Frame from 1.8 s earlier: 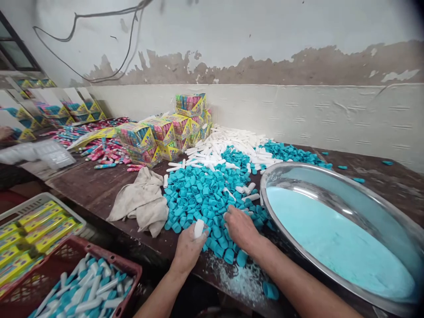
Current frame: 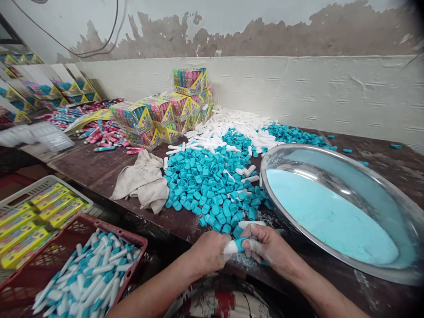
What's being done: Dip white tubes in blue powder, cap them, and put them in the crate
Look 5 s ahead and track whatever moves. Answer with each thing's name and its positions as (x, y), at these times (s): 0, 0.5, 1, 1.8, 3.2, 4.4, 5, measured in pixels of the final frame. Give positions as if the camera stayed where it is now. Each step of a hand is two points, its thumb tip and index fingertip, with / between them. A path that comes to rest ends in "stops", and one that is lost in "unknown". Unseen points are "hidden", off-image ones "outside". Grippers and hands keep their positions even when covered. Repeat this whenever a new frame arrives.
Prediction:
white plastic tube: (231, 247) (228, 248) (202, 233) (201, 238) hidden hidden hidden
blue plastic cap: (240, 244) (235, 244) (210, 225) (210, 232) hidden hidden hidden
left hand: (234, 255)/(229, 251) (229, 252)/(225, 249) (209, 235)/(205, 236) (207, 242)/(203, 241) (137, 235)/(134, 229) (296, 208)/(283, 205) (296, 209)/(285, 206)
right hand: (240, 242)/(246, 247) (235, 241)/(241, 247) (231, 230)/(228, 230) (231, 238)/(225, 233) (260, 227)/(248, 220) (312, 220)/(302, 226) (308, 221)/(301, 228)

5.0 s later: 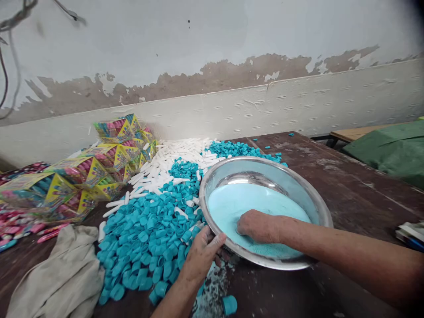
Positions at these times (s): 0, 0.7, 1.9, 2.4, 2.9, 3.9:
white plastic tube: hidden hidden (245, 217) (175, 275) (169, 307) outside
blue plastic cap: (230, 305) (230, 305) (230, 305) (230, 305) (224, 305) (198, 289)
left hand: (227, 234)/(225, 230) (224, 233)/(221, 237) (240, 219)/(248, 219) (181, 277)/(186, 276) (173, 311)/(177, 309) outside
right hand: (250, 233)/(248, 243) (252, 232)/(248, 240) (266, 217)/(252, 206) (254, 301)/(243, 303) (231, 309)/(225, 304) (199, 293)/(194, 291)

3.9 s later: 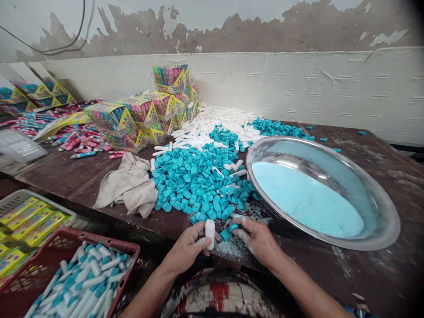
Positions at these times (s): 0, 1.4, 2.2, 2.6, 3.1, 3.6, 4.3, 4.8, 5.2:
white plastic tube: (210, 234) (201, 247) (203, 224) (202, 225) (199, 226) (198, 227) (210, 229) (223, 250) (227, 251)
blue plastic cap: hidden hidden hidden hidden hidden hidden (221, 219) (233, 244) (237, 249)
left hand: (213, 237)/(217, 237) (205, 252)/(212, 240) (207, 227)/(210, 214) (206, 227)/(211, 215) (202, 228)/(208, 221) (201, 230)/(206, 223) (213, 235)/(215, 232) (221, 259)/(222, 265) (228, 256)/(222, 250)
right hand: (235, 230)/(230, 227) (222, 238)/(216, 233) (232, 225)/(218, 205) (229, 208)/(226, 209) (229, 217)/(224, 214) (218, 215)/(216, 210) (223, 222)/(219, 225) (234, 243)/(237, 246) (237, 251)/(242, 251)

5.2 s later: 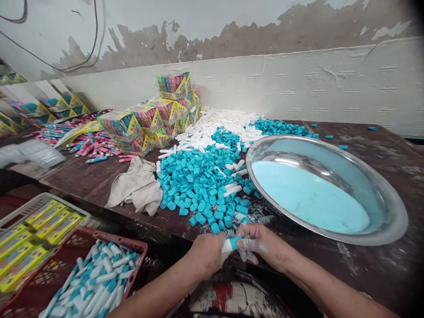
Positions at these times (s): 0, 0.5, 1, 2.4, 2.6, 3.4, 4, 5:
white plastic tube: (227, 246) (218, 248) (200, 239) hidden hidden hidden hidden hidden
blue plastic cap: (236, 243) (226, 245) (209, 232) hidden hidden hidden hidden hidden
white plastic tube: (233, 190) (233, 190) (233, 190) (230, 190) (229, 191) (270, 213) hidden (285, 191)
left hand: (229, 251)/(224, 246) (214, 253)/(215, 249) (205, 240)/(201, 239) (140, 227)/(138, 223) (182, 215)/(183, 208) (275, 231)/(272, 226) (272, 193)/(269, 194) (271, 192)/(269, 195)
right hand: (236, 244)/(241, 245) (227, 247)/(229, 247) (223, 221)/(224, 223) (239, 194)/(232, 195) (238, 190)/(234, 193) (272, 222)/(270, 226) (295, 194)/(293, 200) (289, 195)/(282, 197)

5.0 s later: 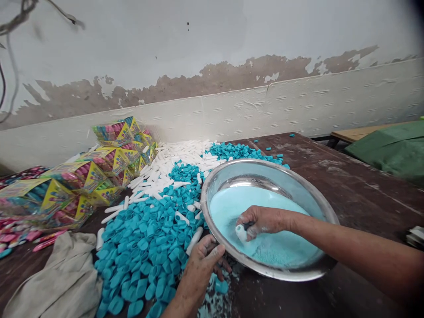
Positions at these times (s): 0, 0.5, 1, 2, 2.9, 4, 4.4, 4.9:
white plastic tube: (241, 232) (236, 228) (258, 227) (177, 275) (178, 313) outside outside outside
blue plastic cap: hidden hidden hidden hidden (200, 285) outside outside (208, 317)
left hand: (226, 245)/(228, 243) (226, 245)/(226, 249) (255, 239)/(251, 233) (186, 279)/(190, 273) outside/(194, 305) outside outside outside
right hand: (246, 237)/(242, 239) (248, 241)/(242, 243) (265, 235)/(260, 234) (251, 305)/(241, 306) (204, 296)/(197, 269) outside outside outside

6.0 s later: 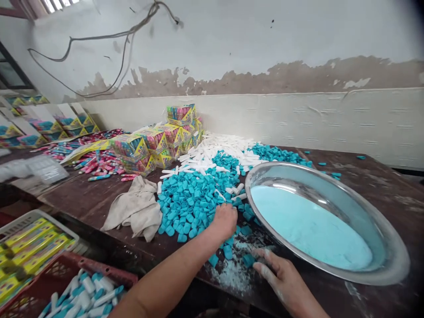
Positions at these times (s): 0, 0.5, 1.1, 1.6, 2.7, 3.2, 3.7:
white plastic tube: (232, 224) (234, 235) (285, 225) (276, 223) hidden (290, 221) (291, 218)
left hand: (234, 219)/(235, 216) (240, 239)/(240, 241) (264, 216)/(256, 212) (269, 216)/(263, 214) (270, 216)/(263, 215) (286, 222)/(283, 218) (297, 220)/(299, 220)
right hand: (254, 262)/(249, 255) (263, 256)/(248, 240) (306, 224)/(300, 227) (284, 227)/(277, 226) (287, 227)/(283, 232) (301, 231)/(301, 230) (331, 241)/(301, 209)

